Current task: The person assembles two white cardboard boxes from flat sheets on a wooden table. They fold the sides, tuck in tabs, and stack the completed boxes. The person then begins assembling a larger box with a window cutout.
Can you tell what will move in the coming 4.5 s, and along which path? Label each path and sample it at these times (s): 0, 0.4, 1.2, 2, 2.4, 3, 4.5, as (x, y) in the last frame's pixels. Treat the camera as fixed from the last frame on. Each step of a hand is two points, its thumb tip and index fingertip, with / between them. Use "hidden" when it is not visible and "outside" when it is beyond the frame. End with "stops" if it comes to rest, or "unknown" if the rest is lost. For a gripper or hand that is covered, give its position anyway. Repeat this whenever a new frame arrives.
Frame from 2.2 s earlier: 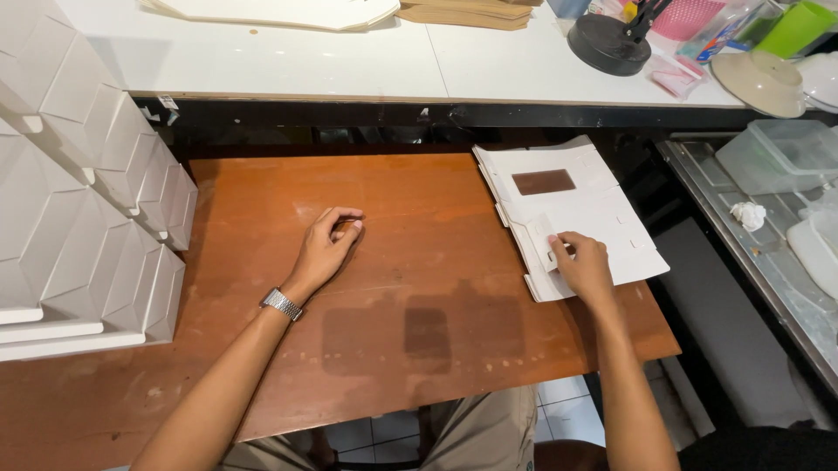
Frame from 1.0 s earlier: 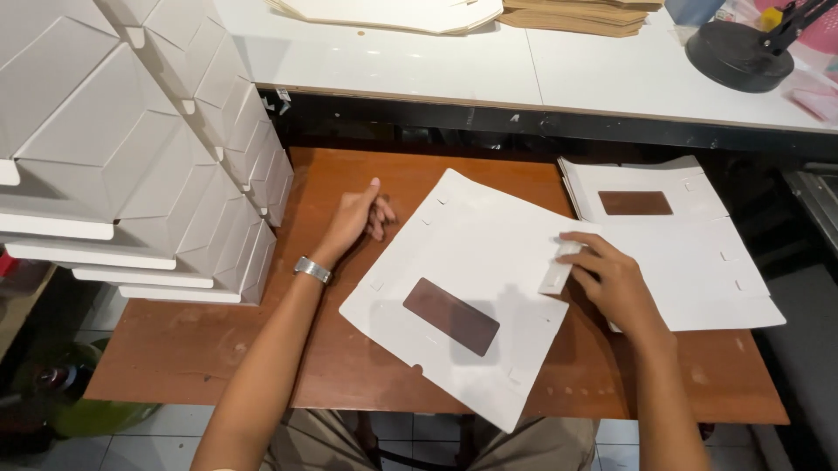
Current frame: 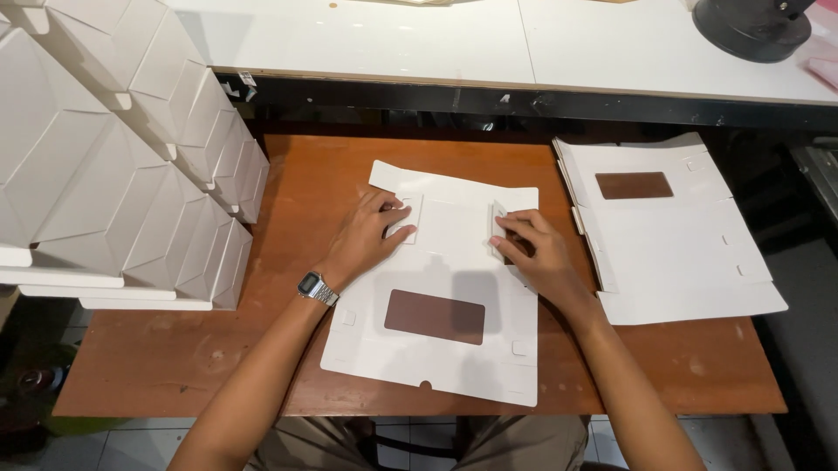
white cardboard box blank with window: (441, 279) (468, 290) (460, 293) (445, 298) (451, 296) (450, 306) (445, 316)
left hand: (409, 231)/(407, 212) (419, 244)/(402, 226) (393, 222)/(392, 188) (392, 203)/(390, 190) (390, 200)/(389, 193) (401, 220)/(410, 192) (493, 230)/(485, 229)
right hand: (493, 243)/(496, 223) (535, 211)/(537, 203) (523, 239)/(535, 191) (528, 231)/(530, 206) (527, 231)/(529, 211) (512, 239)/(520, 199) (501, 249)/(502, 222)

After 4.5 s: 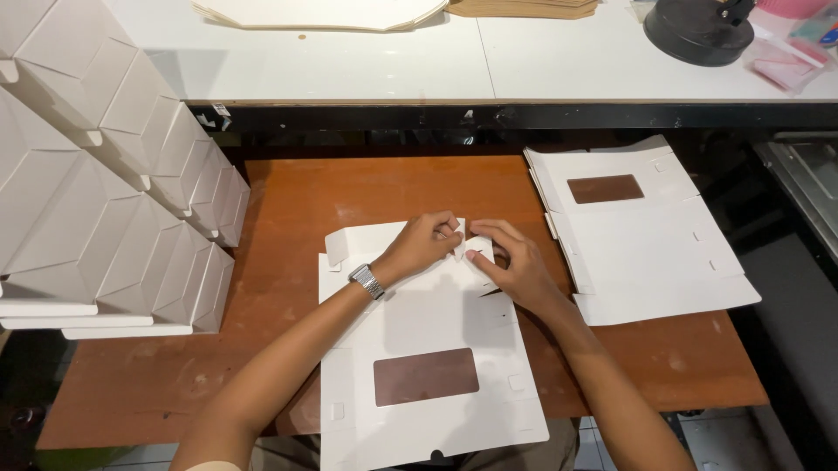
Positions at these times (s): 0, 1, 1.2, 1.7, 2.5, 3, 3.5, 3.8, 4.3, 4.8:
white cardboard box blank with window: (422, 327) (406, 293) (392, 285) (396, 287) (401, 283) (399, 283) (394, 288) stops
left hand: (463, 240)/(457, 239) (468, 228)/(469, 221) (472, 236)/(468, 227) (472, 236)/(472, 230) (472, 234)/(474, 229) (473, 239)/(472, 229) (475, 236)/(477, 227) (475, 238)/(476, 226) (475, 242)/(473, 238) (474, 237)/(474, 229)
right hand: (471, 257)/(472, 231) (489, 234)/(493, 218) (486, 242)/(487, 228) (487, 234)/(481, 236) (489, 234)/(485, 236) (487, 235)/(484, 235) (483, 239)/(480, 241) (486, 234)/(480, 240) (485, 235)/(479, 241) (479, 239)/(476, 244)

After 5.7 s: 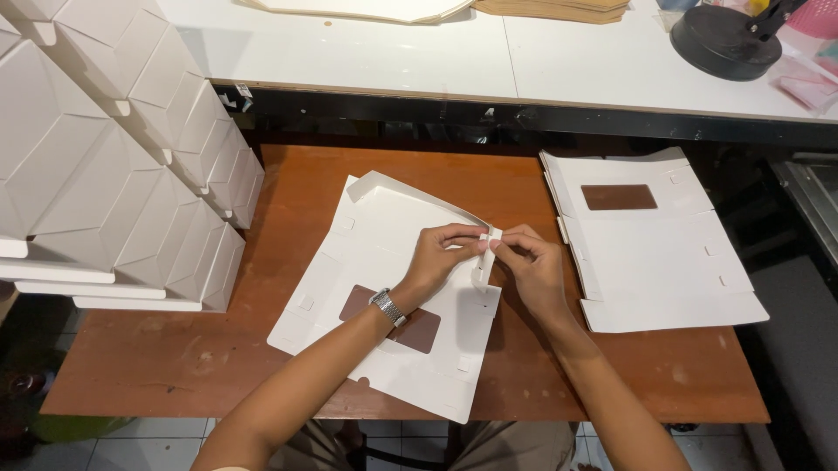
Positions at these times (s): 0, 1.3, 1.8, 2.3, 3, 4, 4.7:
white cardboard box blank with window: (398, 284) (426, 289) (443, 317) (441, 317) (443, 323) (445, 322) (421, 306)
left hand: (493, 245)/(488, 228) (514, 227)/(503, 217) (491, 239)/(492, 235) (491, 237)/(491, 236) (485, 254)/(491, 250) (475, 239)/(477, 221) (377, 241)/(371, 229)
right hand: (490, 242)/(489, 241) (514, 234)/(518, 236) (497, 234)/(504, 243) (498, 237)/(504, 241) (505, 246)/(508, 241) (506, 247)/(515, 254) (507, 229)/(514, 227)

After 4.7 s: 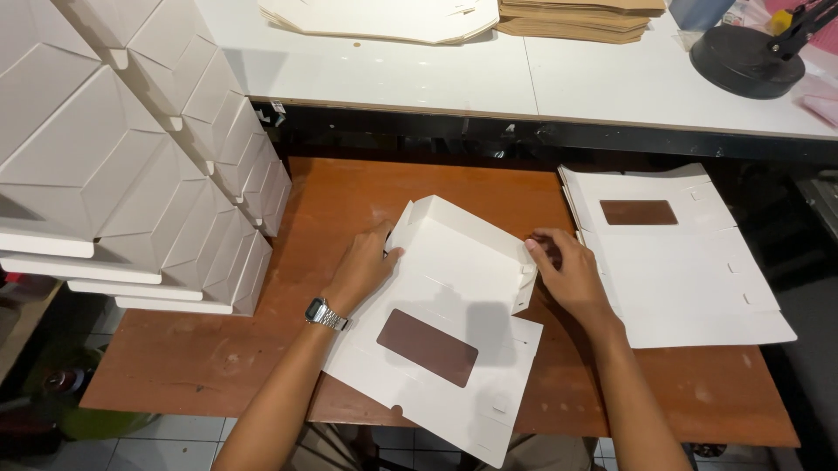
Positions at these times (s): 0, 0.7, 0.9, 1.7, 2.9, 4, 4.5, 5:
white cardboard box blank with window: (443, 314) (428, 343) (426, 343) (425, 260) (469, 264) (474, 248) stops
left hand: (401, 249)/(395, 238) (461, 263)/(468, 263) (466, 272)/(468, 278) (501, 317)/(480, 287) (410, 324)/(399, 316) (422, 324)/(420, 316) (429, 321)/(429, 316) (430, 309)/(428, 313)
right hand: (528, 240)/(535, 239) (507, 264)/(506, 259) (506, 271)/(503, 253) (511, 288)/(514, 290) (425, 357)/(433, 341) (434, 323)/(436, 326) (434, 330)/(437, 329) (434, 328)/(445, 331)

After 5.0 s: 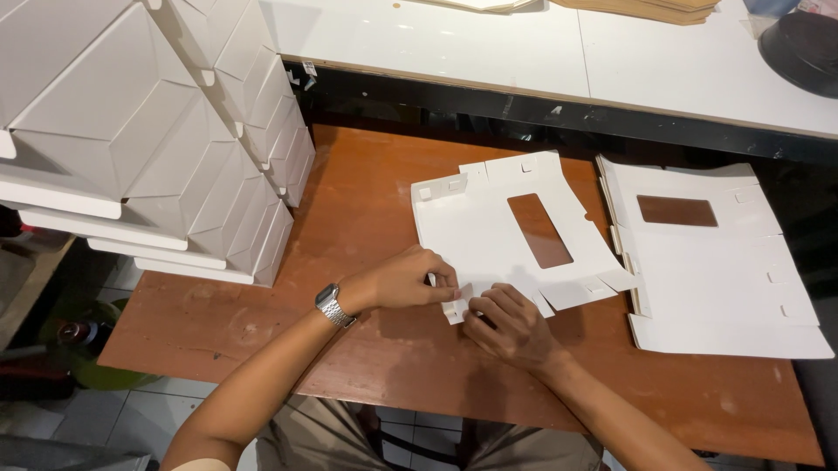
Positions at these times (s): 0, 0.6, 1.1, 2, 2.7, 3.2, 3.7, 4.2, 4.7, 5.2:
white cardboard box blank with window: (507, 239) (507, 236) (510, 237) (503, 237) (504, 235) (504, 237) (498, 233) (445, 236) (449, 249) (459, 252)
left hand: (457, 298)/(454, 302) (459, 306)/(455, 299) (458, 305)/(452, 304) (458, 296)/(464, 297) (455, 309)/(463, 297) (452, 314)/(462, 298) (454, 309)/(458, 296) (482, 326)/(484, 312) (494, 346)/(495, 331) (505, 339)/(488, 349)
right hand: (460, 318)/(470, 321) (465, 315)/(472, 316) (471, 311)/(473, 318) (469, 310)/(467, 310) (468, 311)/(465, 309) (467, 309)/(465, 308) (469, 307)/(459, 304) (512, 313)/(522, 312) (503, 334)/(502, 352) (510, 333)/(509, 358)

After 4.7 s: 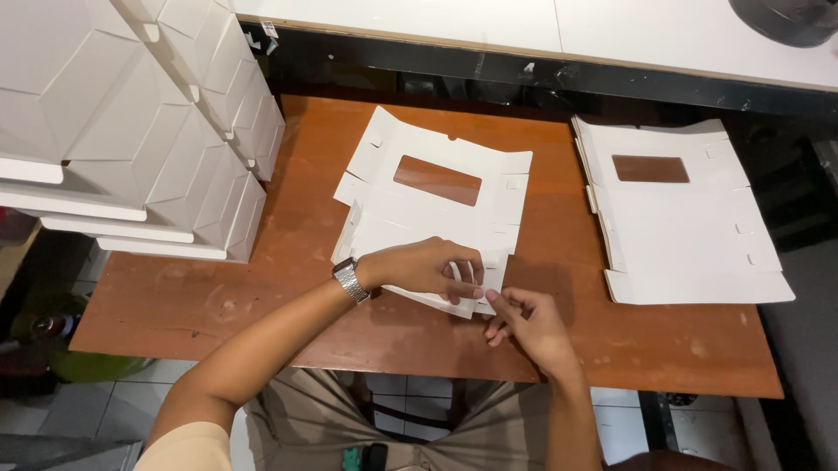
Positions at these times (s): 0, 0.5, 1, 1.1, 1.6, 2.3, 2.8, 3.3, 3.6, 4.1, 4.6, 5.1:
left hand: (478, 302)/(479, 289) (488, 293)/(472, 306) (482, 296)/(480, 297) (482, 294)/(481, 296) (485, 289)/(480, 295) (484, 292)/(473, 300) (485, 293)/(470, 303) (486, 292)/(465, 306) (484, 293)/(463, 306) (477, 292)/(471, 293) stops

